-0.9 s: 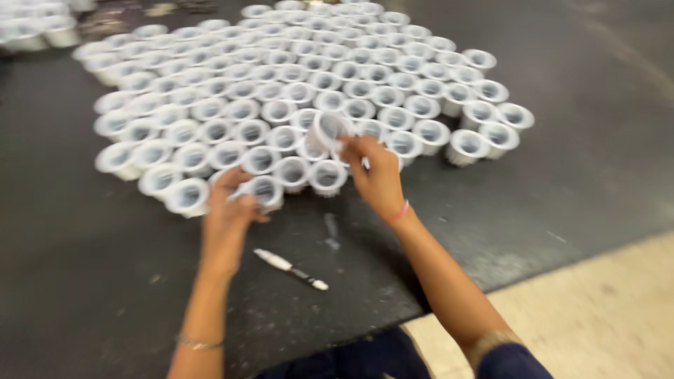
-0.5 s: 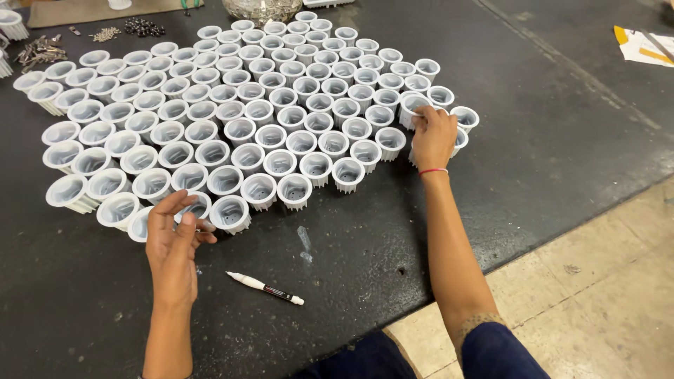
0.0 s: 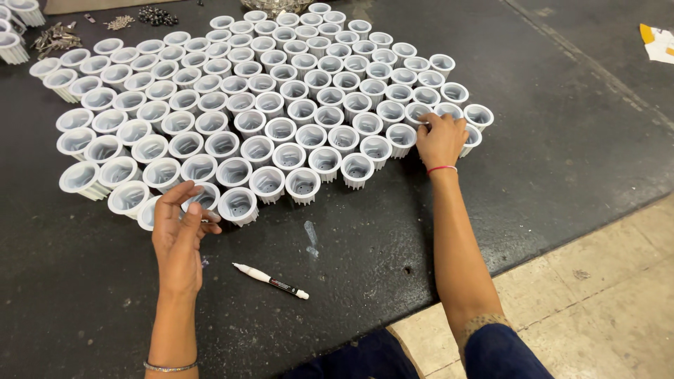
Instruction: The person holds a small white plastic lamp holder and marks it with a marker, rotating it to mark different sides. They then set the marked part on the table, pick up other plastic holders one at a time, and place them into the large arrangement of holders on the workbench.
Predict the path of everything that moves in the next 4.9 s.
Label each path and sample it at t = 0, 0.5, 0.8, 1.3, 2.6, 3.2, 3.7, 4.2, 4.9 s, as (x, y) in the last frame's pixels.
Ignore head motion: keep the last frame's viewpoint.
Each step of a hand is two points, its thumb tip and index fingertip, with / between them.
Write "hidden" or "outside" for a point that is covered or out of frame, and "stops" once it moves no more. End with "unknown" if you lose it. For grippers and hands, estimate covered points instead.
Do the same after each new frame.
white and black marker pen: (271, 281) (271, 281) (271, 281) (271, 281) (251, 251) (230, 259) (227, 261) (242, 261) outside
small clear purple marker cap: (205, 262) (205, 262) (205, 262) (205, 262) (208, 256) (211, 262) (204, 266) (217, 265) outside
left hand: (194, 206)/(191, 185) (140, 203)/(134, 197) (104, 210)/(101, 207) (104, 212)/(101, 210) (205, 258)/(201, 250) (212, 260)/(210, 255) (214, 263)/(214, 255) (220, 265)/(223, 257) outside
right hand: (424, 128)/(422, 120) (379, 128)/(380, 117) (345, 170)/(352, 152) (342, 166)/(350, 154) (256, 254)/(247, 243) (246, 261)/(234, 249) (244, 263)/(237, 251) (253, 261)/(251, 255) (257, 240)/(255, 247)

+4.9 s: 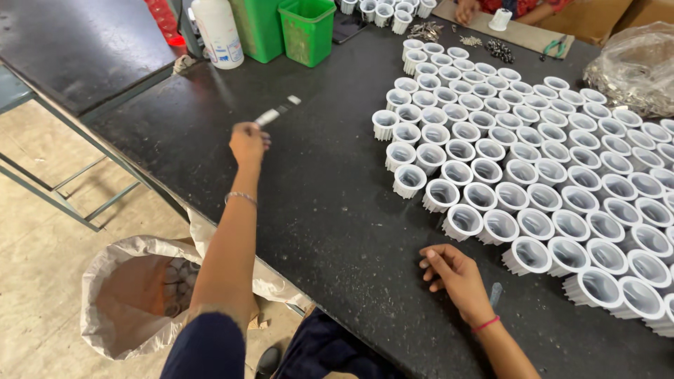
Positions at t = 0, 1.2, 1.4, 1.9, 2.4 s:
white and black marker pen: (274, 114) (208, 101) stops
small clear purple marker cap: (254, 125) (206, 88) stops
left hand: (263, 121)/(261, 121) (270, 135)/(270, 132) stops
right hand: (431, 254)/(421, 256) (409, 268)/(411, 262) stops

